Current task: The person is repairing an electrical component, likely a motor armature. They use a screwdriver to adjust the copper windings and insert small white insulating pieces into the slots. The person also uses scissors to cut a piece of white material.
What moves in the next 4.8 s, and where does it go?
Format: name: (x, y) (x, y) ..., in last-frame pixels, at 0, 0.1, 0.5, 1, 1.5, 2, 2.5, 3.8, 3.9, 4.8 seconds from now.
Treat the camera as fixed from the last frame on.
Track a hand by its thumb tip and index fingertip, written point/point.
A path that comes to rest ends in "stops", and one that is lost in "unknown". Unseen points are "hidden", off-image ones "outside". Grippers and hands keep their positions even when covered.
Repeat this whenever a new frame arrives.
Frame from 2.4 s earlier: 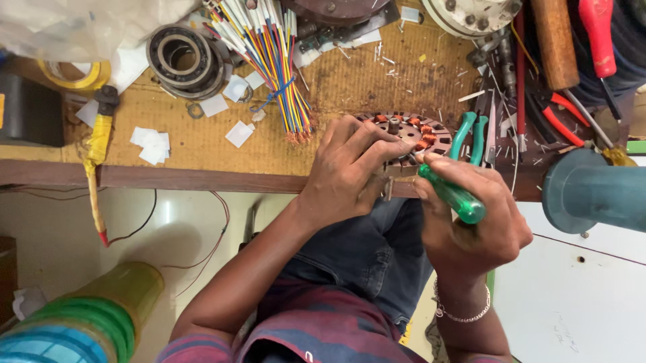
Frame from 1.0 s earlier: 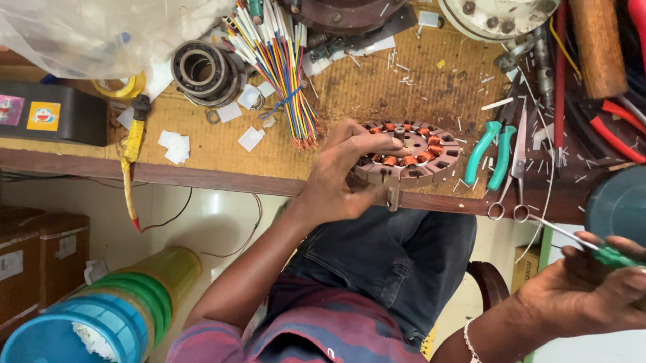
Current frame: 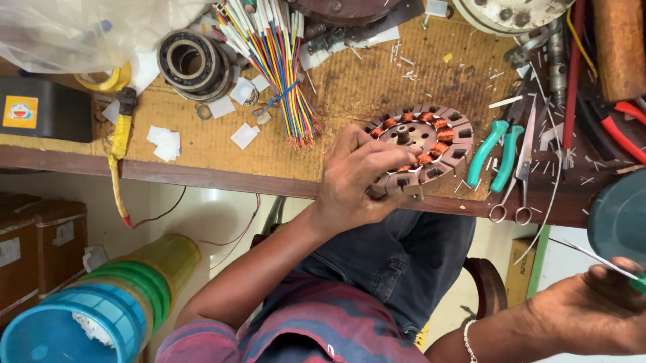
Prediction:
round motor stator with copper windings: (414, 145) (413, 147) (413, 144) (416, 149) (426, 144) (455, 135) (424, 149) (428, 199) (424, 198) (417, 196)
green-handled screwdriver: (628, 276) (626, 274) (618, 270) (608, 265) (583, 263) (537, 266) (566, 307) (452, 209) (447, 208) (431, 215)
left hand: (410, 189)/(407, 158) (409, 188)/(404, 162) (390, 179)/(413, 164) (404, 176)/(410, 152) (412, 181)/(422, 143) (430, 156)/(496, 170) (417, 150)/(427, 113) (431, 213)/(425, 188) (422, 211)/(419, 183) (422, 212)/(411, 183)
right hand: outside outside outside/(643, 280) (639, 286)/(635, 264) (625, 291)/(599, 249) (548, 283)/(553, 269) (590, 308)/(583, 295) (466, 226)/(469, 223) (464, 229)/(466, 225) (475, 256)/(445, 241)

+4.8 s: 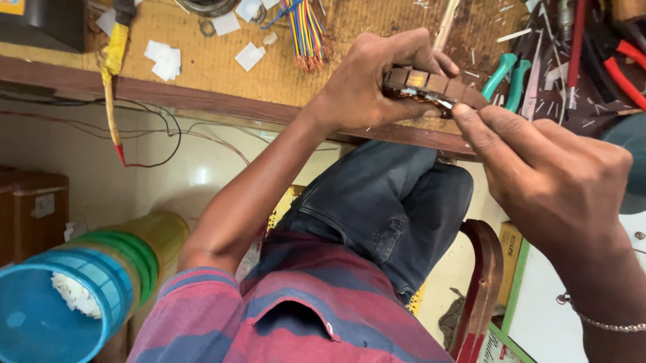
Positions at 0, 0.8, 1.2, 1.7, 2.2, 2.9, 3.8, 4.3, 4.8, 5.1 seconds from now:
round motor stator with copper windings: (432, 89) (431, 86) (408, 90) (417, 102) (433, 105) (449, 96) (438, 107) (444, 68) (431, 51) (431, 51)
green-handled screwdriver: (446, 105) (465, 86) stops
small white insulating piece: hidden hidden hidden hidden hidden hidden hidden (583, 159) (463, 181) (463, 193)
long thin white sleeve tube: (560, 71) (560, 71) (566, 98) (579, 107) (570, 110) outside stops
left hand: (435, 110)/(427, 71) (438, 111)/(436, 67) (416, 104)/(422, 64) (429, 124)/(443, 79) (429, 125)/(447, 82) (435, 117)/(448, 69) (431, 115)/(441, 65) (447, 68)/(445, 13) (473, 191)/(469, 174) (463, 200)/(457, 187)
right hand: (491, 136)/(463, 115) (523, 54)/(525, 35) (602, 124)/(599, 110) (575, 166)/(575, 154) (528, 223)/(526, 213) unknown

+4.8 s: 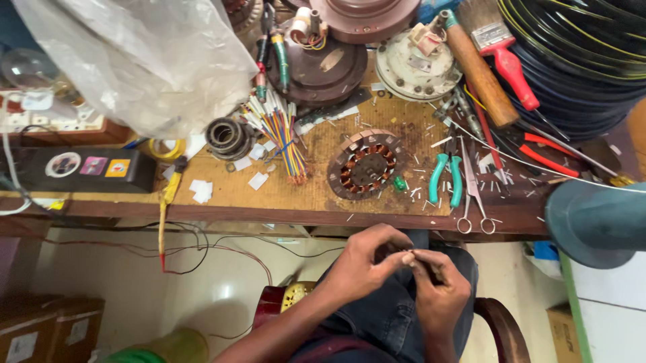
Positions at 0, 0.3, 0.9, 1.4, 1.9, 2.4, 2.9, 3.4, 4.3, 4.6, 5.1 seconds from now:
steel scissors: (471, 189) (471, 189) (471, 189) (477, 226) (435, 285) (432, 286) (507, 261) (502, 238) (494, 193) stops
small white insulating piece: (410, 253) (411, 262) (400, 279) (407, 269) (444, 258) (446, 254) (438, 266) (424, 266) (429, 269) (432, 264) (442, 268)
left hand: (408, 255)/(405, 244) (409, 265)/(404, 257) (394, 270)/(394, 271) (399, 262)/(404, 259) (437, 254)/(437, 256) (440, 249)/(439, 253) (433, 261)/(437, 259) (417, 266)/(419, 262) (423, 268)/(421, 266) (431, 270)/(432, 258) (435, 270)/(442, 258)
right hand: (413, 260)/(418, 254) (413, 264)/(420, 263) (494, 240)/(496, 248) (482, 260)/(498, 230) (414, 344)/(405, 301) (419, 334)/(409, 307) (485, 282)/(515, 272) unknown

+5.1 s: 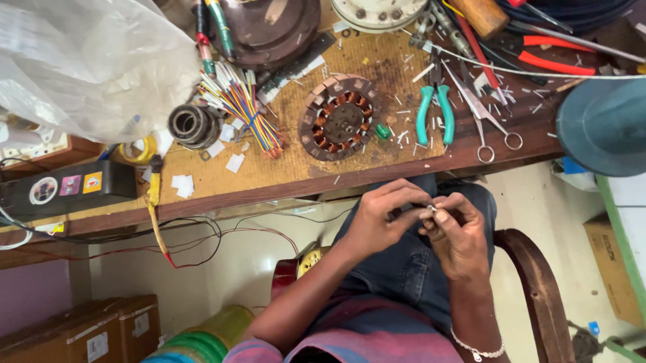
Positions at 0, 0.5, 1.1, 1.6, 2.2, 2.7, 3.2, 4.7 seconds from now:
small white insulating piece: (432, 208) (439, 200) (440, 217) (445, 226) (447, 232) (429, 232) (439, 219) (427, 229)
left hand: (422, 213)/(427, 199) (430, 201)/(432, 195) (429, 223)/(436, 209) (433, 236)/(441, 219) (438, 236)/(439, 219) (424, 229)/(423, 217) (434, 218)/(432, 210) (420, 233)/(425, 216)
right hand: (439, 211)/(438, 206) (440, 206)/(443, 199) (445, 219)/(438, 210) (450, 228)/(444, 221) (458, 228)/(451, 223) (434, 229)/(438, 229) (440, 222)/(448, 219) (428, 231)/(437, 229)

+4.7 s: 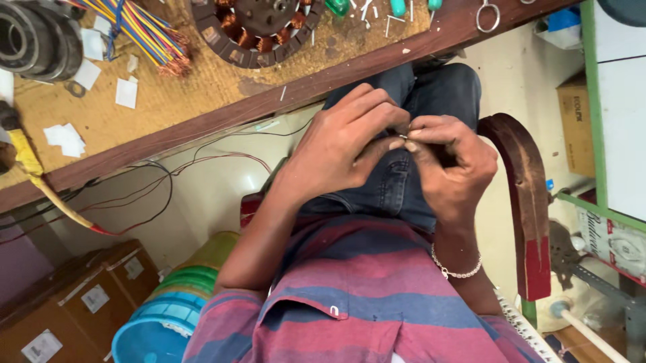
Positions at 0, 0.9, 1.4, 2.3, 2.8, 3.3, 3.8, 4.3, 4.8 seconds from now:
steel scissors: (489, 10) (489, 10) (489, 10) (446, 140) (415, 143) outside outside outside outside
small white insulating piece: (404, 137) (409, 111) (385, 101) (418, 110) (411, 120) (378, 102) (371, 90) (390, 96) (416, 59)
left hand: (396, 145)/(401, 121) (398, 125)/(398, 107) (388, 108)/(396, 103) (403, 115)/(407, 110) (400, 121)/(400, 120) (366, 106)/(375, 94) (362, 97)/(361, 86) (372, 109)/(365, 95) (290, 64)/(255, 46)
right hand: (406, 137)/(417, 134) (409, 109)/(418, 106) (497, 25)/(523, 15) (431, 183)/(423, 145) (412, 209)/(394, 174) (503, 65)/(536, 44) outside (397, 100)/(401, 85) (419, 60)/(424, 51)

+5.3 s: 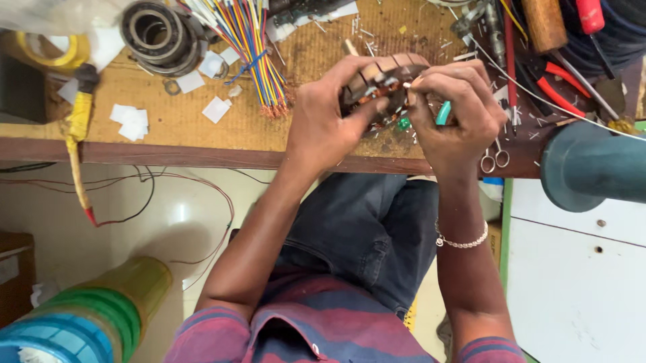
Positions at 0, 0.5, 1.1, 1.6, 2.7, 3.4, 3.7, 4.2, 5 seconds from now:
round motor stator with copper windings: (386, 86) (390, 96) (393, 94) (393, 116) (380, 129) (385, 122) (391, 122) (381, 108) (401, 113)
small white insulating piece: (408, 86) (404, 95) (401, 110) (398, 123) hidden hidden hidden hidden hidden
left hand: (384, 105)/(376, 63) (382, 116)/(386, 74) (378, 117)/(384, 77) (382, 132)/(390, 90) (372, 139)/(369, 118) (373, 136)/(377, 108) (381, 137)/(384, 107) (362, 134)/(354, 88) (385, 94)/(420, 53)
right hand: (416, 88)/(425, 81) (409, 97)/(416, 92) (407, 101)/(404, 95) (401, 122)/(435, 88) (389, 138)/(410, 115) (395, 133)/(417, 107) (400, 133)/(419, 111) (412, 120)/(429, 90) (391, 149)/(430, 124)

